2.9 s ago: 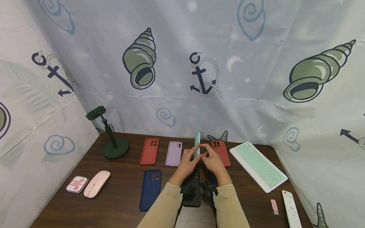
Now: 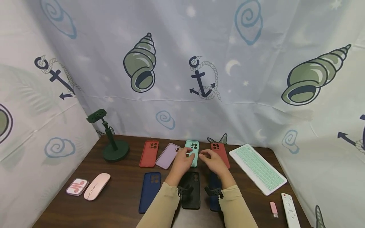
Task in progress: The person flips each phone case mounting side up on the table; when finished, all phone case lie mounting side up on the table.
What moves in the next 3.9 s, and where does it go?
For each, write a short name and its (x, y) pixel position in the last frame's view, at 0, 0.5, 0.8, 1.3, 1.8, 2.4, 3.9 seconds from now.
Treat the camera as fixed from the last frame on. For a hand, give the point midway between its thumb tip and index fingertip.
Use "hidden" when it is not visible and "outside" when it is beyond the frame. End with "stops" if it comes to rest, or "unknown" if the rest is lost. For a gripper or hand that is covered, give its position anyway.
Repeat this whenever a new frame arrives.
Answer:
left hand: (189, 152) (204, 153) (207, 155) (210, 159) (211, 160) (212, 160) (213, 157)
right hand: (196, 153) (221, 155) (223, 157) (223, 161) (222, 162) (221, 161) (216, 161)

